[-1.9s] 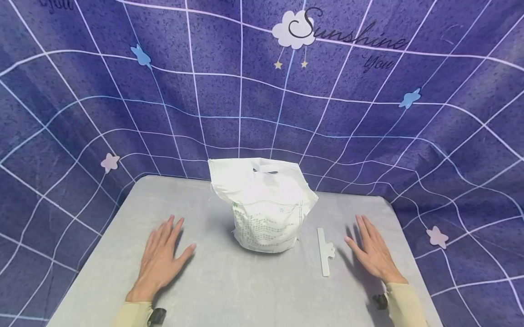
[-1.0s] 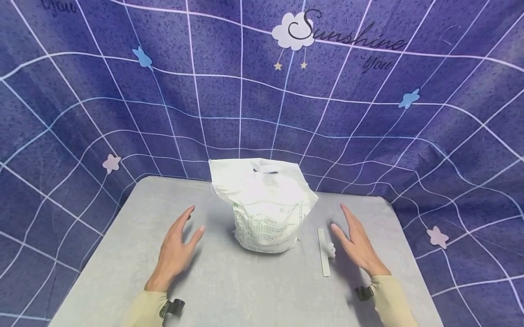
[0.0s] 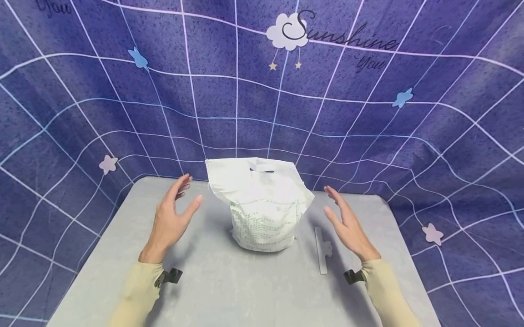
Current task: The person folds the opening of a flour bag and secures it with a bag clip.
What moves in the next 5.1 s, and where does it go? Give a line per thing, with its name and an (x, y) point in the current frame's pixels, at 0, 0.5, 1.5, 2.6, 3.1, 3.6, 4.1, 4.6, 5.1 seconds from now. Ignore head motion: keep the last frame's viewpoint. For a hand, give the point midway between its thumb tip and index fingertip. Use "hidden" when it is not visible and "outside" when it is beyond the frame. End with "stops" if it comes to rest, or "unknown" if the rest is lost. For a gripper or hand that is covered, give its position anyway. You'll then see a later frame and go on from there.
left hand: (189, 185) (197, 167) (251, 160) (286, 164) (287, 167) (284, 169) (281, 171) (279, 173) (274, 172)
right hand: (321, 197) (314, 192) (305, 191) (299, 192) (299, 191) (298, 191) (299, 193) (300, 197) (302, 195)

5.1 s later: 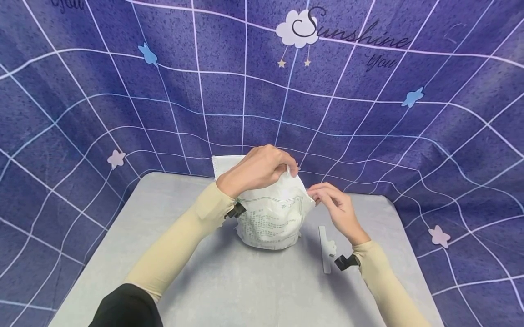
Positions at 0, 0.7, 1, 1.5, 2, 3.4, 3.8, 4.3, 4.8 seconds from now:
right hand: (308, 194) (301, 192) (298, 192) (294, 193) (295, 192) (294, 192) (295, 192) (289, 177) (289, 179)

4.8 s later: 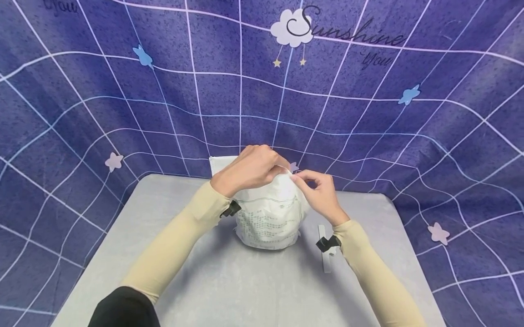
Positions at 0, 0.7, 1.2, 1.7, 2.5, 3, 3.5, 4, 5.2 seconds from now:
left hand: (281, 169) (280, 168) (281, 169) (297, 185) (291, 184) (280, 170) stops
right hand: (286, 179) (295, 193) (298, 197) (298, 197) (298, 197) (299, 198) (298, 197) (299, 197) (320, 204)

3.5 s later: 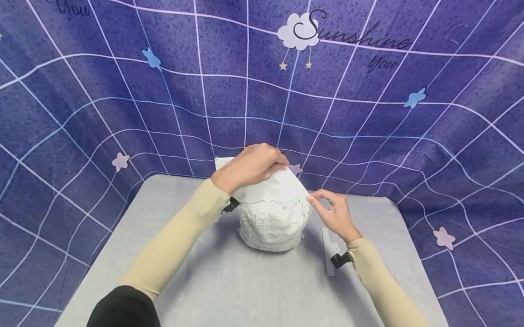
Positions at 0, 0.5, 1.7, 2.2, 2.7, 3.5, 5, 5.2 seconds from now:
right hand: (303, 199) (303, 199) (325, 206) (331, 230) (331, 243) (330, 247) (327, 241) (325, 242)

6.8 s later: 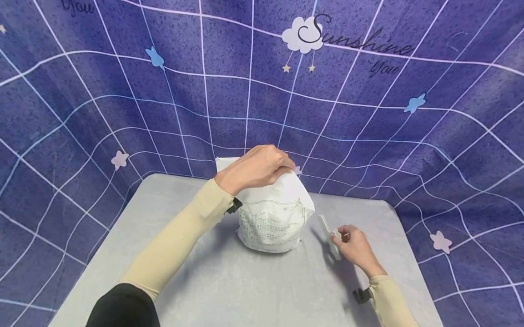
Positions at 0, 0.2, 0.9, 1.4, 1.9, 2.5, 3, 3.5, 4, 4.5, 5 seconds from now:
white bag clip: (331, 237) (332, 233) (333, 215) (337, 205) (338, 190) (337, 181) (330, 178) (323, 179) (319, 178) (316, 178) (314, 179)
right hand: (329, 235) (330, 230) (334, 217) (337, 210) (340, 200) (339, 189) (333, 185) (326, 183) (322, 181) stops

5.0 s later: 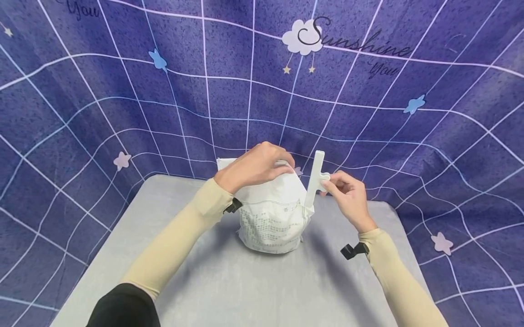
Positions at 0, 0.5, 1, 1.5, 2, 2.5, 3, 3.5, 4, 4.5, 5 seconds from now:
white bag clip: (314, 179) (313, 179) (311, 180) (308, 180) (306, 182) (304, 182) (302, 182) stops
left hand: (288, 170) (284, 166) (284, 166) (285, 166) (284, 163) stops
right hand: (318, 182) (316, 182) (315, 182) (312, 182) (310, 183) (308, 183) (306, 183) (305, 183) stops

